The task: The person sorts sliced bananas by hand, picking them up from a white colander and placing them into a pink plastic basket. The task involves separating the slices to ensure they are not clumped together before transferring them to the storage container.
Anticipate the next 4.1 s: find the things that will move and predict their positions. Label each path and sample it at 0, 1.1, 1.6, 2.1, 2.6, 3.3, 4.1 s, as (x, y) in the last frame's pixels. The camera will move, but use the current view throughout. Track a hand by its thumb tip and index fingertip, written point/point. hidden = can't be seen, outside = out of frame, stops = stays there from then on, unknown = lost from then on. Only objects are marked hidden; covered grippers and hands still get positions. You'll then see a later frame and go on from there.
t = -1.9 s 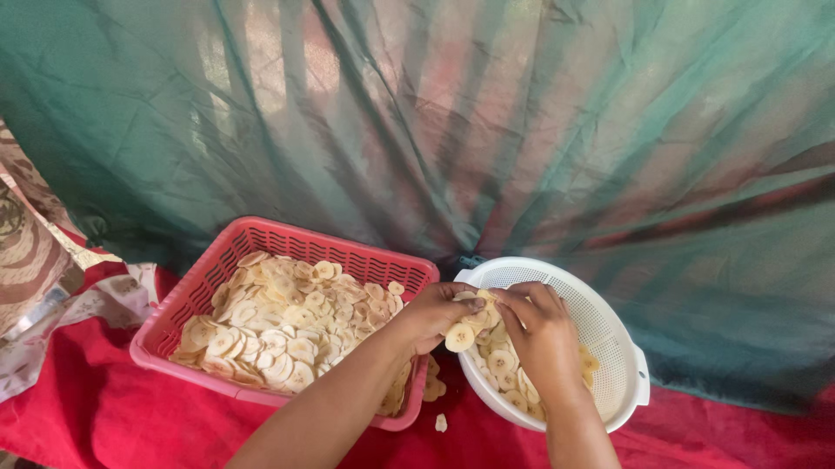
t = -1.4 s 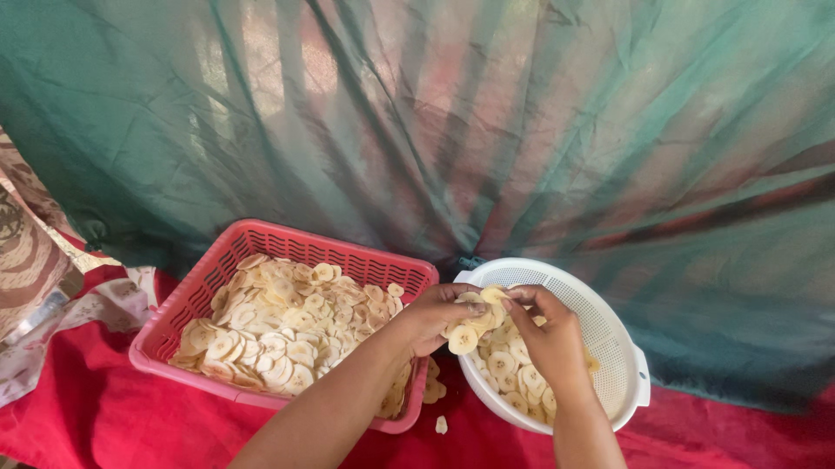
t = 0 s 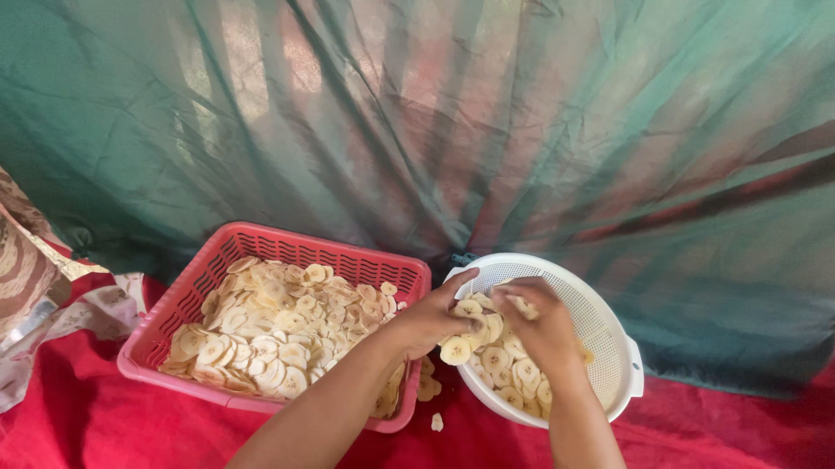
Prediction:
left hand: (476, 327)/(479, 272) (474, 304)/(481, 279) (483, 311)/(495, 301) (475, 310)/(489, 302) (482, 307)/(493, 308) (481, 316)/(495, 313) (475, 318)/(483, 276)
right hand: (497, 301)/(498, 289) (522, 289)/(529, 276) (488, 311)/(484, 293) (491, 307)/(492, 288) (497, 304)/(501, 286) (501, 302)/(496, 284) (500, 303)/(499, 295)

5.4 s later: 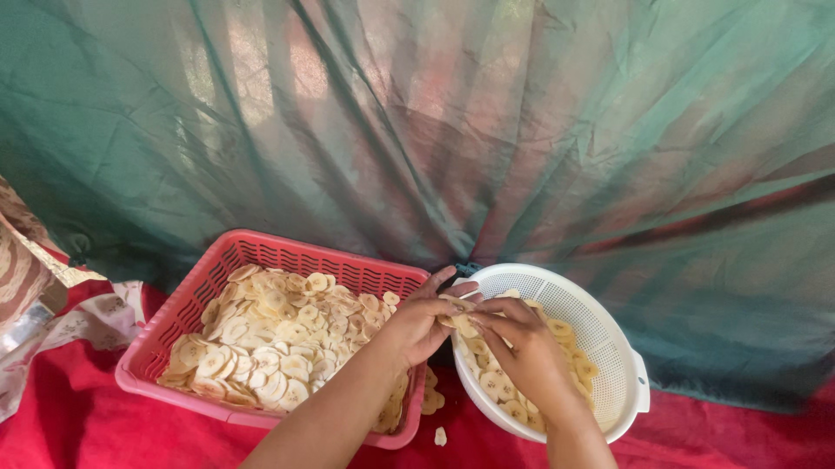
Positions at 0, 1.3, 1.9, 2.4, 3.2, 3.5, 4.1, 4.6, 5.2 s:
left hand: (453, 309)/(454, 268) (458, 315)/(465, 268) (456, 320)/(469, 266) (462, 317)/(467, 262) (472, 305)/(470, 271) (454, 288)/(471, 277) (463, 304)/(478, 282) (464, 306)/(476, 281) (455, 290)/(474, 282)
right hand: (479, 332)/(469, 314) (484, 328)/(478, 313) (487, 323)/(485, 305) (502, 327)/(491, 299) (524, 299)/(520, 290) (493, 317)/(495, 296) (478, 330)/(473, 306) (474, 331)/(473, 306) (484, 326)/(491, 317)

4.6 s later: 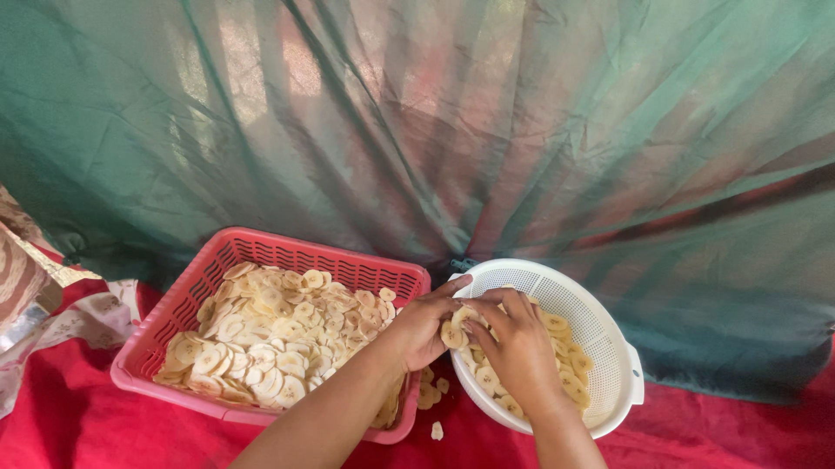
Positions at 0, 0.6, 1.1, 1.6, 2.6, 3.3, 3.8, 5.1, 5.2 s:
left hand: (460, 303)/(471, 278) (451, 287)/(470, 279) (460, 317)/(476, 274) (469, 329)/(483, 281) (473, 340)/(486, 281) (460, 317)/(477, 281) (468, 312)/(483, 291) stops
right hand: (470, 328)/(469, 303) (479, 323)/(486, 313) (481, 317)/(485, 302) (477, 320)/(482, 312) (488, 314)/(491, 302) (480, 328)/(479, 307) (491, 314)/(500, 306) (511, 302)/(507, 294) (518, 296)/(516, 282)

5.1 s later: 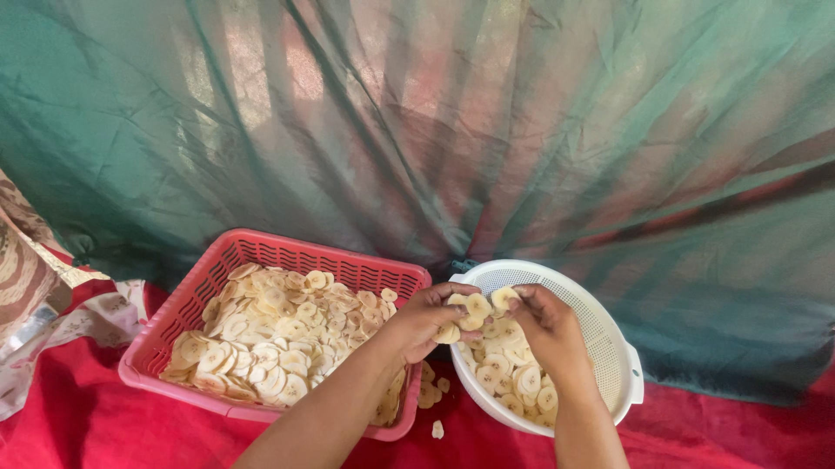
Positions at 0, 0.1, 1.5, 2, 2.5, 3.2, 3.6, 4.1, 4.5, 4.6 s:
left hand: (467, 312)/(479, 295) (467, 310)/(479, 294) (465, 327)/(478, 285) (468, 323)/(476, 284) (474, 335)/(485, 291) (468, 330)/(479, 286) (450, 317)/(459, 277) stops
right hand: (513, 303)/(509, 295) (520, 298)/(518, 284) (488, 318)/(485, 299) (488, 316)/(490, 302) (495, 308)/(496, 303) (490, 316)/(483, 297) (514, 309)/(507, 292) (481, 328)/(479, 316) (502, 308)/(502, 297) (513, 299)/(511, 288)

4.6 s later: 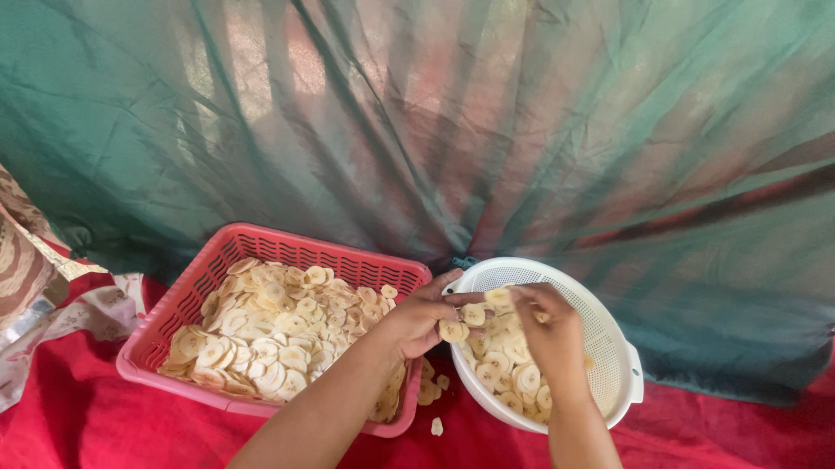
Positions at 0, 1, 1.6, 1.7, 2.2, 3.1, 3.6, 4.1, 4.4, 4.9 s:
clump of banana slices: (462, 322) (457, 329) (460, 308) (472, 301) (487, 297) (486, 301) (486, 297) hidden hidden hidden
left hand: (455, 318)/(464, 270) (455, 316)/(462, 275) (446, 299)/(454, 265) (459, 306)/(467, 259) (487, 310)/(492, 280) (475, 293)/(484, 288) (475, 300)/(481, 285) (468, 292)/(475, 279) (292, 263)/(315, 242) (292, 304)/(307, 288)
right hand: (514, 296)/(513, 286) (489, 316)/(485, 303) (474, 322)/(466, 304) (497, 302)/(495, 288) (502, 303)/(497, 287) (506, 299)/(506, 282) (546, 284)/(536, 288) (511, 295)/(506, 280) (537, 288)/(544, 279) (543, 285)/(545, 275)

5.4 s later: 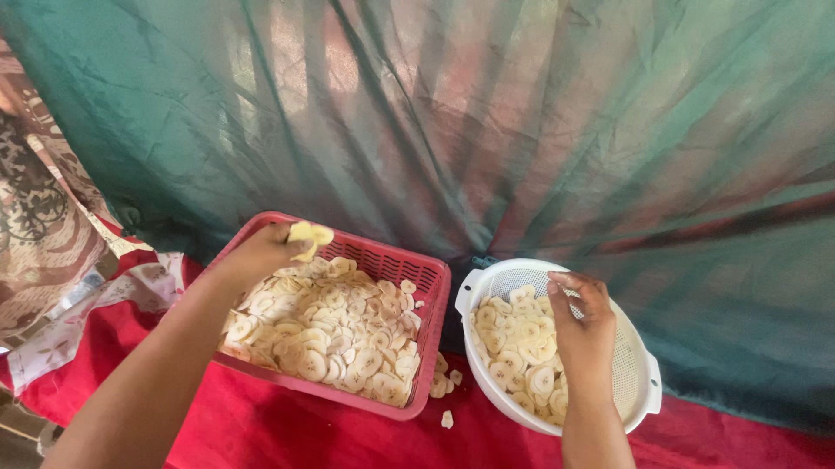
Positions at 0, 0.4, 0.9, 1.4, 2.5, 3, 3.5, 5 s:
clump of banana slices: (309, 238) (464, 286) (471, 287) (473, 289) (481, 297) (485, 299) (487, 317) (482, 297)
left hand: (309, 245)/(317, 239) (463, 286)/(482, 279) (486, 293)/(487, 290) (475, 293)/(491, 284) (480, 288)/(497, 290) (489, 295)/(500, 297) (491, 311)/(507, 310) (475, 297)/(497, 281)
right hand: (549, 287)/(552, 276) (502, 300)/(508, 276) (514, 294)/(514, 279) (530, 298)/(533, 284) (490, 306)/(494, 291) (528, 296)/(536, 271) (514, 299)/(518, 276) (507, 307)/(505, 289)

